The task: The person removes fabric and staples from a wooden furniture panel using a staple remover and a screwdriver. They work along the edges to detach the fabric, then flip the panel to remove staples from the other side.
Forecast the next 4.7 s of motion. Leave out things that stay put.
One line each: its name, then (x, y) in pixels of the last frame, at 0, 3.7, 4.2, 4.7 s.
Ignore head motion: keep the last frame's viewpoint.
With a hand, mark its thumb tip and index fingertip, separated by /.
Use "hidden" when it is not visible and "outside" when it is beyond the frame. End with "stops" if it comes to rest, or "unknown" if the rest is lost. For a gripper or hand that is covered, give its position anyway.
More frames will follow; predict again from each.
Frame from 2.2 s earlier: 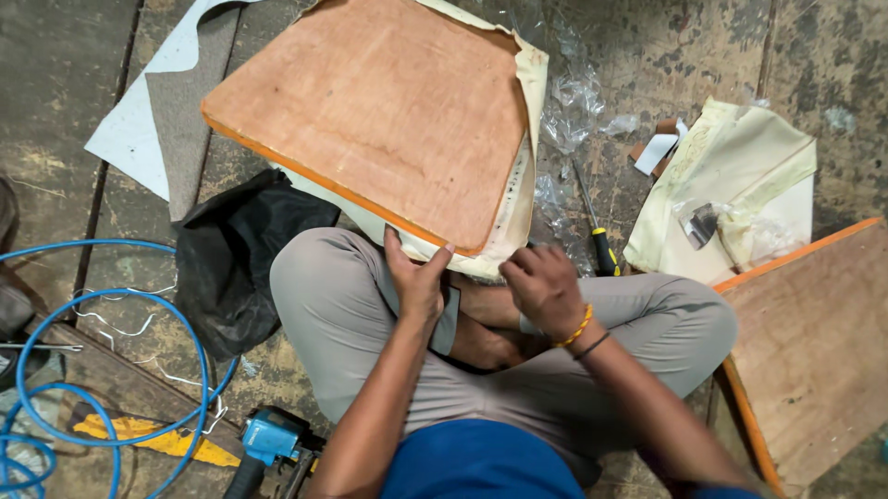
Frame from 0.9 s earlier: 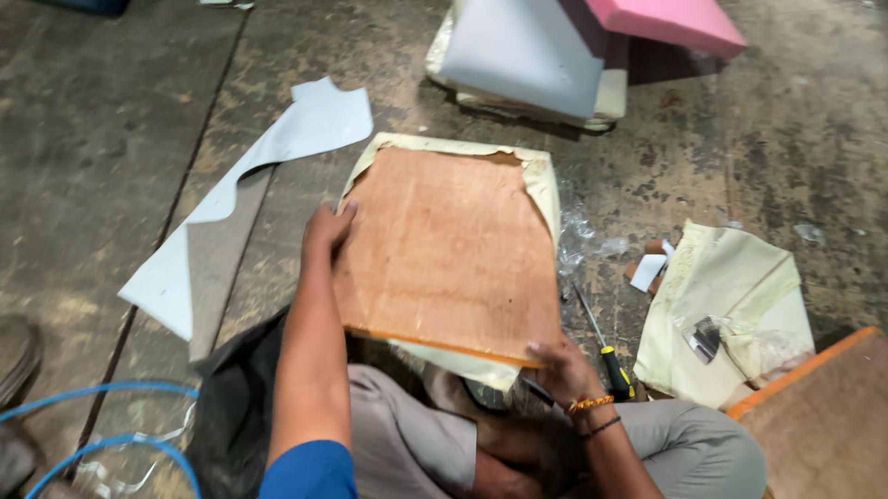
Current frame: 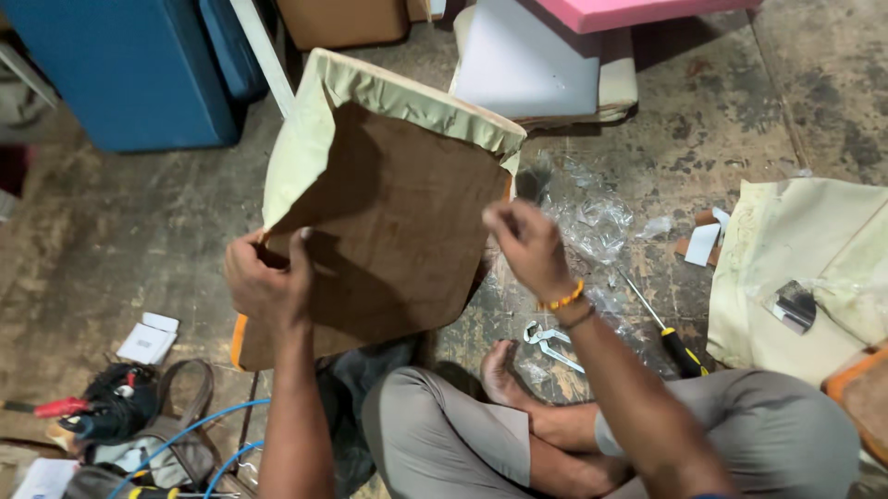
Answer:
wooden panel with orange foam: (382, 229) hidden (372, 265) (384, 266)
cream fabric cover: (375, 100) hidden (406, 132) (404, 141)
black and yellow screwdriver: (669, 335) (641, 357) (606, 345) (498, 320)
right hand: (486, 220)/(489, 214) (626, 321)/(624, 325) (604, 349)/(594, 337) (505, 349)/(506, 304)

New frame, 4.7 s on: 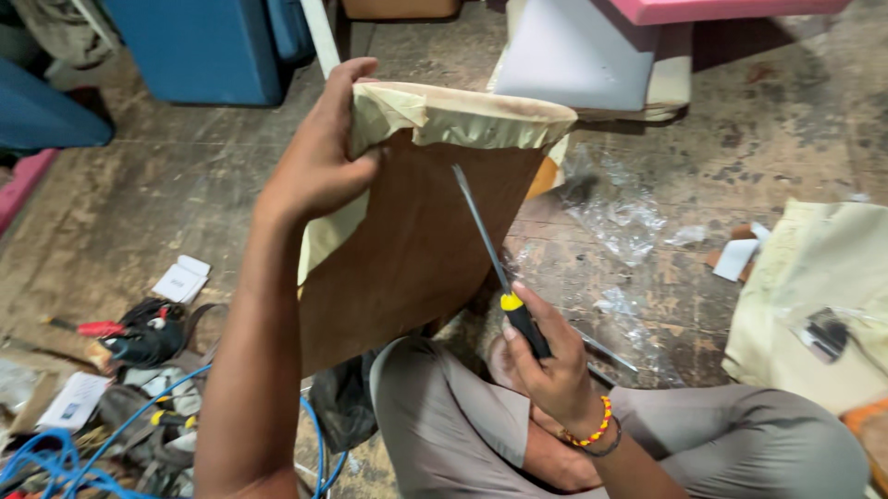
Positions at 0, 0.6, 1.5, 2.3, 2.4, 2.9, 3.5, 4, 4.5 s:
wooden panel with orange foam: (409, 236) (417, 234) (418, 231) (409, 220) (415, 218) (428, 219) (420, 224) (426, 225) (429, 229)
cream fabric cover: (444, 118) (447, 125) (453, 126) (452, 93) (465, 91) (477, 95) (483, 95) (474, 91) (462, 69)
black and yellow screwdriver: (511, 301) (477, 276) (469, 265) (440, 225) (446, 220) (468, 222) (483, 236) (522, 187) (513, 22)
left hand: (376, 151)/(371, 61) (404, 171)/(395, 83) (422, 170)/(393, 85) (431, 121)/(395, 59) (440, 116)/(403, 54) (424, 91)/(410, 47) (423, 98)/(408, 33) (426, 95)/(409, 41) (447, 100)/(436, 39)
right hand: (514, 330)/(520, 288) (481, 301)/(482, 257) (471, 286)/(472, 250) (438, 238)/(447, 207) (443, 234)/(452, 205) (466, 236)/(470, 207) (472, 249)/(488, 220) (492, 192)/(509, 172) (474, 61)/(508, 28)

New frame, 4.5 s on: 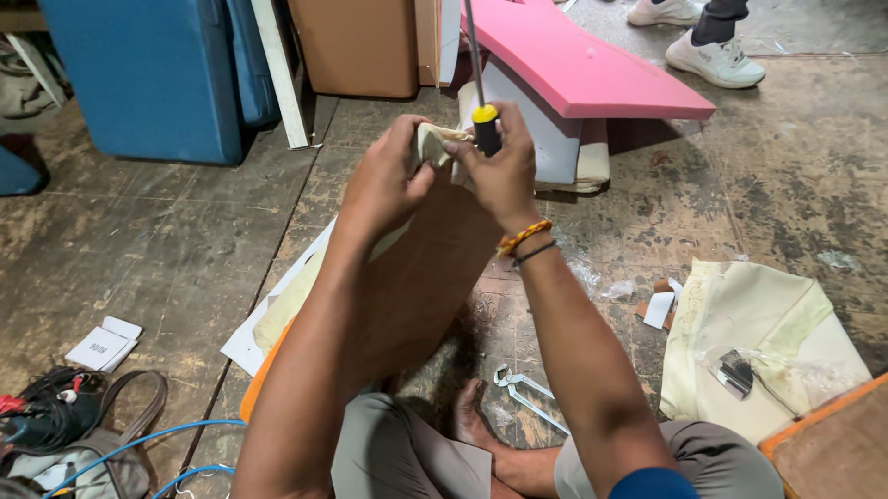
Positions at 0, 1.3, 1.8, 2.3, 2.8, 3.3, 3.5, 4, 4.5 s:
cream fabric cover: (441, 146) (436, 173) (448, 178) (462, 183) (478, 190) (488, 184) (481, 179) (465, 177) (436, 184)
black and yellow screwdriver: (484, 115) (599, 337) stops
steel pincers: (527, 395) (527, 395) (536, 373) (515, 333) (455, 266) (454, 243) (484, 286) (550, 361) (559, 374)
left hand: (429, 169)/(422, 122) (386, 153)/(362, 139) unknown
right hand: (450, 140)/(478, 118) (600, 337)/(603, 327) (537, 410)/(539, 389) (528, 376)/(529, 369) (474, 277)/(458, 254) (471, 273)/(469, 250) (490, 313)/(492, 289) (560, 383)/(550, 370) (562, 384)/(560, 384)

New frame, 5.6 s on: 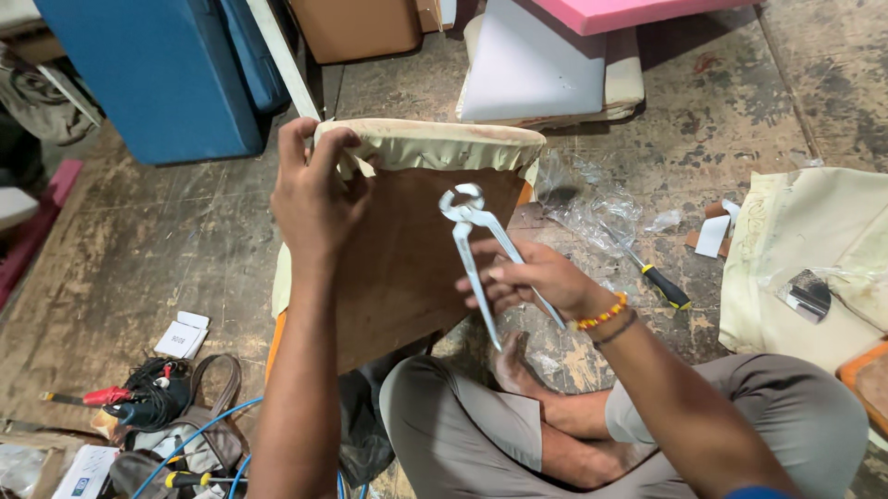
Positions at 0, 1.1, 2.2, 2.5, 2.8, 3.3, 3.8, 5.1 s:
wooden panel with orange foam: (395, 249) (386, 262) (404, 262) (405, 261) (406, 261) (404, 264) (409, 267) (413, 256)
cream fabric cover: (430, 144) (433, 144) (436, 149) (439, 151) (439, 151) (448, 161) (443, 158) (447, 146)
steel pincers: (488, 256) (441, 242) (485, 241) (490, 236) (495, 233) (482, 239) (557, 295) (577, 328)
left hand: (358, 177)/(349, 144) (375, 180)/(362, 141) (362, 183)/(357, 150) (363, 187)/(359, 150) (366, 182)/(363, 148) (369, 182)/(368, 151) (383, 183)/(361, 144) (388, 186)/(375, 119)
right hand: (501, 271)/(476, 248) (455, 243)/(435, 225) (495, 228)/(476, 214) (496, 228)/(481, 216) (495, 228)/(482, 214) (479, 258)/(477, 234) (547, 314)/(556, 286) (484, 204)/(489, 197)

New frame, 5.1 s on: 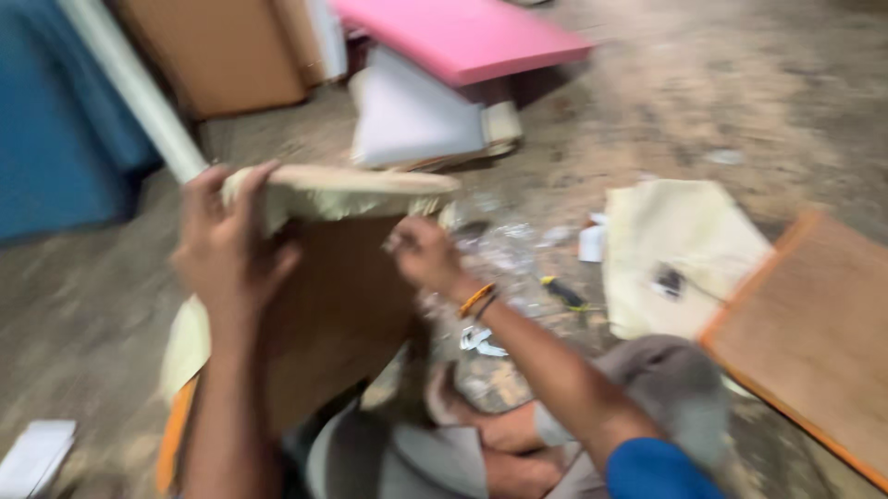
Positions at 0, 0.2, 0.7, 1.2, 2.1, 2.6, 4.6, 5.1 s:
wooden panel with orange foam: (326, 305) (313, 303) (329, 299) (343, 297) (340, 287) (342, 296) (353, 317) (320, 299)
cream fabric cover: (347, 193) (330, 196) (325, 190) (337, 190) (299, 166) (311, 194) (371, 263) (371, 263)
left hand: (290, 237)/(267, 173) (283, 232)/(257, 182) (297, 252)/(293, 166) (311, 213)/(309, 159) (280, 203)/(263, 173) (284, 229)/(259, 232) unknown
right hand: (393, 243)/(397, 236) (376, 278)/(391, 226) (350, 211)/(356, 185) (378, 171)/(373, 156) (342, 160)/(360, 165) (390, 237)/(393, 185) (436, 303)/(421, 266) (515, 302)/(516, 208)

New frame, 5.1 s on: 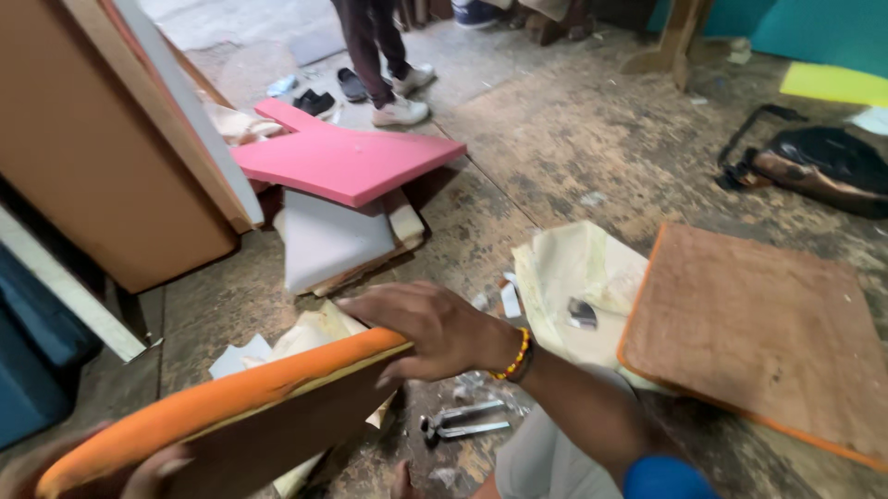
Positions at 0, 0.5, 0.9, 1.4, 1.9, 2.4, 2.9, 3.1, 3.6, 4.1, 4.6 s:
wooden panel with orange foam: (257, 432) (474, 270) (761, 313) (724, 331) (728, 295) stops
right hand: (393, 377)/(360, 306) (578, 376)/(579, 329) (842, 357)/(835, 359) (781, 365)/(761, 356) (746, 410)/(748, 416) (623, 344)/(635, 347) (547, 335)/(551, 332) (544, 339)/(551, 339) (539, 342)/(550, 344) (538, 345)/(548, 347) (540, 358)/(549, 361)

